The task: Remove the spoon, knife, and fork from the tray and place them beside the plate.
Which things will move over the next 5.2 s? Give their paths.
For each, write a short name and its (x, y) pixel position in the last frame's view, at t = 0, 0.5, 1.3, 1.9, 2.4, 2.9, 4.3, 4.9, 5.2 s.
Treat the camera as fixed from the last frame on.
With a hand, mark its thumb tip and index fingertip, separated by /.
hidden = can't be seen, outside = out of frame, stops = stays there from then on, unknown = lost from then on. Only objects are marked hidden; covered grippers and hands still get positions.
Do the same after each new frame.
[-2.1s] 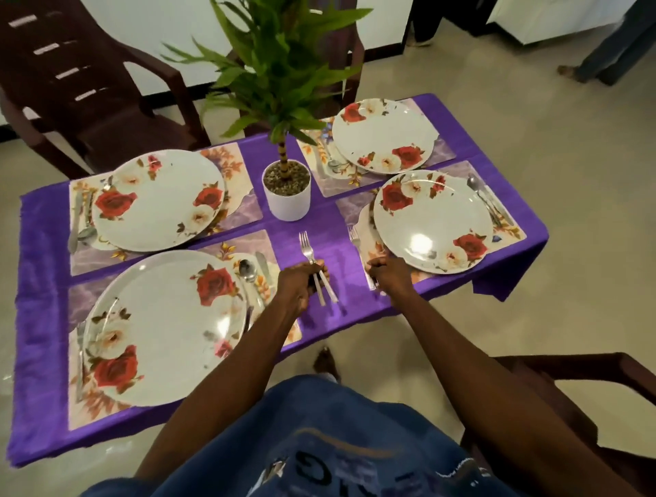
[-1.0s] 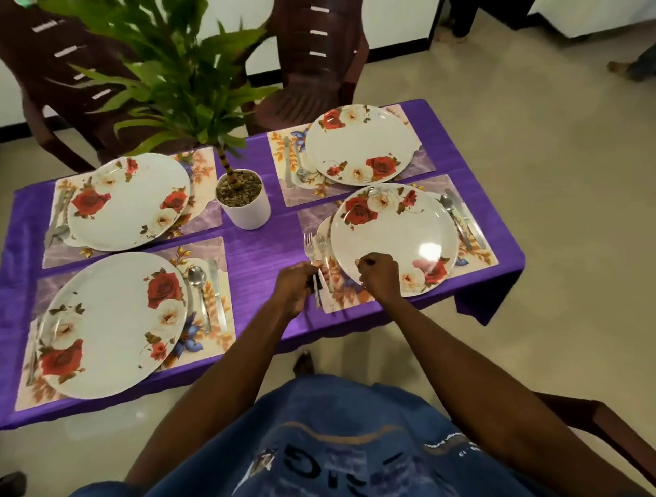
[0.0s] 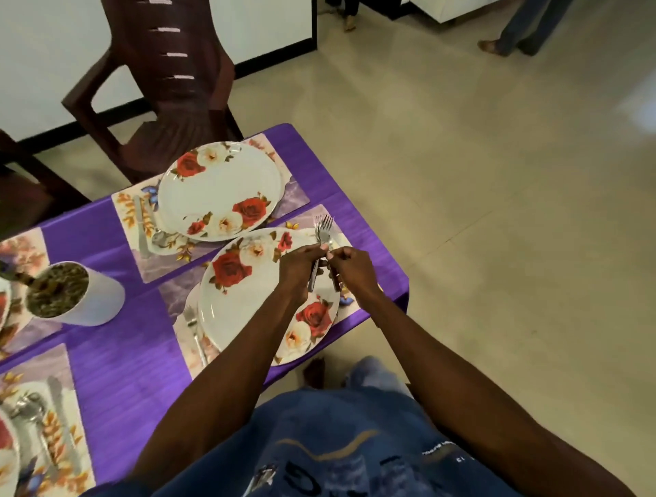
steel fork: (318, 251) (376, 198) (404, 145) (299, 105) (264, 99) (258, 127) (273, 157) (275, 162) (272, 158)
steel fork: (328, 249) (385, 193) (418, 129) (303, 93) (253, 73) (231, 99) (225, 158) stops
left hand: (325, 247)/(328, 248) (383, 201)/(384, 199) (412, 142)/(418, 138) (308, 103)/(310, 96) (273, 95)/(273, 87) (262, 122)/(258, 116) (273, 160)/(272, 159) (286, 171)/(284, 171) (286, 171)/(283, 167)
right hand: (331, 255)/(329, 264) (397, 204)/(390, 208) (431, 134)/(424, 140) (318, 95)/(318, 102) (263, 73)/(267, 70) (237, 92)/(244, 98) (222, 145)/(228, 149) (218, 145)/(223, 151) (221, 149)/(225, 154)

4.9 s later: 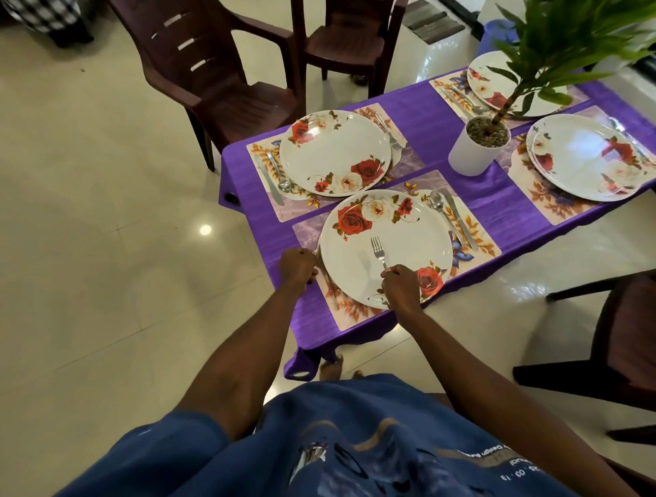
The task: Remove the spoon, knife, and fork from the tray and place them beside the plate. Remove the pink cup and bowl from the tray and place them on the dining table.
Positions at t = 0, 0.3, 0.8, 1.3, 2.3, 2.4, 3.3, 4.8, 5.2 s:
steel fork: (382, 259) (379, 256) (375, 253) (381, 250) (550, 181) (547, 178) (527, 179) stops
left hand: (310, 254)/(313, 259) (310, 253)/(313, 259) (313, 258)/(308, 266) (309, 239)/(312, 254) (555, 190)/(561, 190) (550, 184)/(558, 182) (526, 184)/(532, 185) outside outside
right hand: (389, 275)/(383, 275) (385, 272)/(381, 272) (381, 269)/(376, 269) (387, 266)/(384, 264) (574, 196)/(573, 188) (577, 184)/(575, 181) (580, 159)/(572, 162) outside outside

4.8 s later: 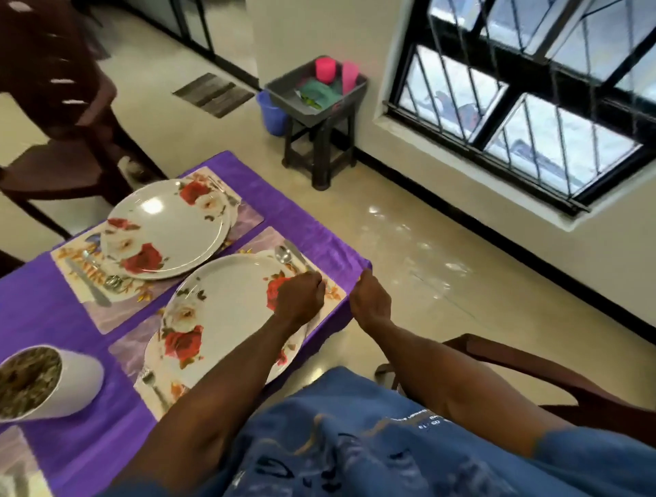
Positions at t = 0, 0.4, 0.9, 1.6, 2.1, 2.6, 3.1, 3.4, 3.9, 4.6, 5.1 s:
pink plastic cup: (350, 78) (350, 78) (350, 78) (350, 78) (350, 78) (350, 78) (350, 78) (350, 77) (347, 68) (300, 45) (225, 38)
pink plastic cup: hidden hidden hidden hidden hidden hidden hidden (350, 72) (348, 64) (302, 43) (230, 43)
pink plastic cup: hidden hidden hidden hidden hidden hidden hidden (350, 72) (349, 64) (304, 43) (231, 42)
pink plastic cup: hidden hidden hidden hidden hidden hidden hidden (350, 71) (350, 64) (306, 42) (233, 41)
left hand: (320, 280)/(315, 287) (346, 246)/(342, 256) (389, 199)/(384, 200) (367, 142)/(363, 144) (313, 95)/(312, 97) (301, 65)/(300, 67) (319, 59)/(320, 61) (320, 65)/(321, 67) (324, 67)/(330, 65) (296, 38)/(315, 47) (222, 17)/(238, 55)
right hand: (353, 284)/(358, 277) (380, 250)/(380, 249) (422, 193)/(419, 194) (394, 128)/(392, 129) (341, 87)/(341, 89) (332, 66)/(334, 67) (340, 65)/(352, 59) (341, 74)/(349, 76) (339, 66)/(344, 71) (296, 50)/(319, 53) (225, 41)/(239, 53)

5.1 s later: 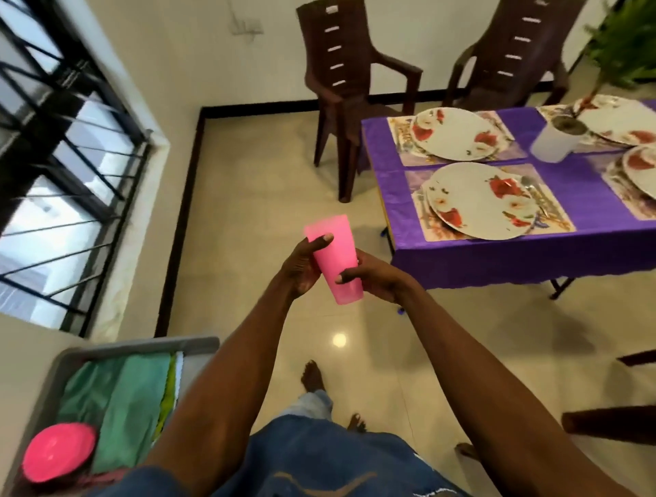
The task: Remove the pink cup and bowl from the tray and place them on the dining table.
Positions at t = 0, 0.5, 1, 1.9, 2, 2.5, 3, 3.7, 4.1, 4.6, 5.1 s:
pink plastic cup: (338, 265) (409, 216) (467, 168) (534, 136) (530, 136) (512, 145) stops
pink plastic cup: (335, 259) (408, 209) (466, 160) (505, 161) (501, 161) (499, 159) (509, 164) (586, 168) outside outside outside
pink plastic cup: (334, 255) (409, 204) (468, 155) (508, 154) (505, 154) (502, 152) (512, 158) (589, 161) outside outside outside
pink plastic cup: (332, 251) (410, 200) (467, 151) (507, 151) (503, 151) (501, 149) (510, 155) (588, 158) outside outside outside
left hand: (341, 239)/(340, 237) (421, 189)/(421, 188) (486, 151)/(465, 144) (528, 142)/(494, 140) (524, 141)/(490, 140) (523, 139)/(484, 140) (535, 145)/(492, 149) (605, 144)/(574, 150) outside outside outside
right hand: (333, 283)/(327, 257) (402, 223)/(400, 206) (453, 191)/(469, 175) (531, 147)/(547, 129) (527, 145)/(543, 127) (510, 150)/(521, 139) (513, 161)/(529, 140) (596, 151)/(600, 152) outside outside outside

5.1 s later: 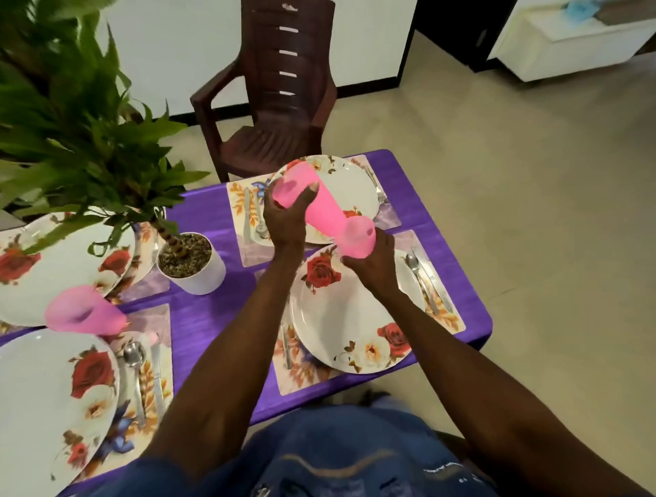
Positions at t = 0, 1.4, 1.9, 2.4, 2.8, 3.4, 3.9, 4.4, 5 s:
pink plastic cup: (356, 239) (389, 223) stops
pink plastic cup: (312, 202) (356, 260) (410, 276) (480, 241) (531, 207) (478, 139) (379, 93) (327, 84) (287, 127)
pink plastic cup: (305, 196) (358, 254) (412, 271) (487, 235) (539, 199) (482, 130) (373, 73) (342, 64) (334, 127)
left hand: (314, 184)/(284, 181) (377, 241)/(333, 237) (429, 258)/(390, 244) (504, 225)/(466, 214) (547, 176)/(519, 184) (482, 112)/(469, 119) (373, 58)/(357, 78) (340, 50)/(334, 77) (324, 111)/(337, 146)
right hand: (341, 263)/(368, 233) (390, 245)/(403, 223) (427, 254)/(427, 249) (484, 221)/(483, 231) (547, 194)/(526, 200) (483, 132)/(467, 137) (393, 98)/(382, 85) (346, 80)/(322, 74) (310, 119)/(277, 114)

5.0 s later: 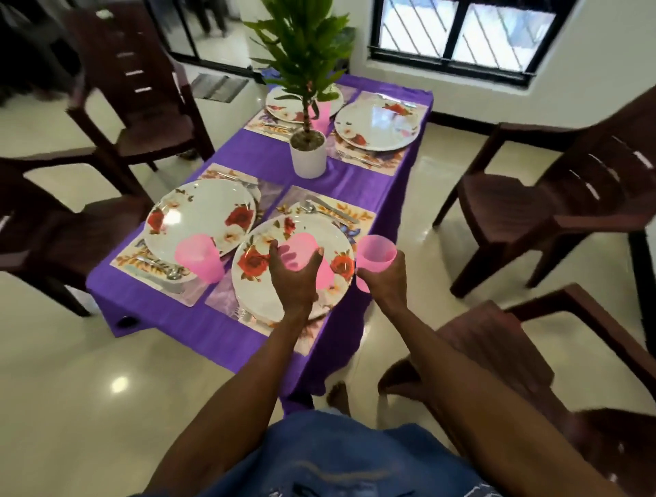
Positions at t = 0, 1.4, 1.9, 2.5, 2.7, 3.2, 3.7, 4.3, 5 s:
pink plastic cup: (374, 260) (276, 180) (276, 188) stops
pink plastic cup: (305, 260) (287, 201) (283, 204) (313, 180) (341, 158) (385, 100) (379, 67) (359, 70) (362, 80)
left hand: (320, 249)/(280, 243) (294, 187)/(263, 205) (292, 191)/(260, 205) (322, 167)/(290, 177) (350, 145)/(321, 158) (403, 89)/(370, 95) (369, 84)/(364, 91) (366, 93)/(365, 96) (374, 99)/(372, 103)
right hand: (351, 268)/(386, 248) (287, 184)/(277, 158) (288, 194)/(272, 164) (313, 170)/(307, 163) (339, 154)/(331, 154) (392, 115)/(381, 101) (380, 80)/(377, 67) (365, 77)/(358, 73) (375, 90)/(365, 82)

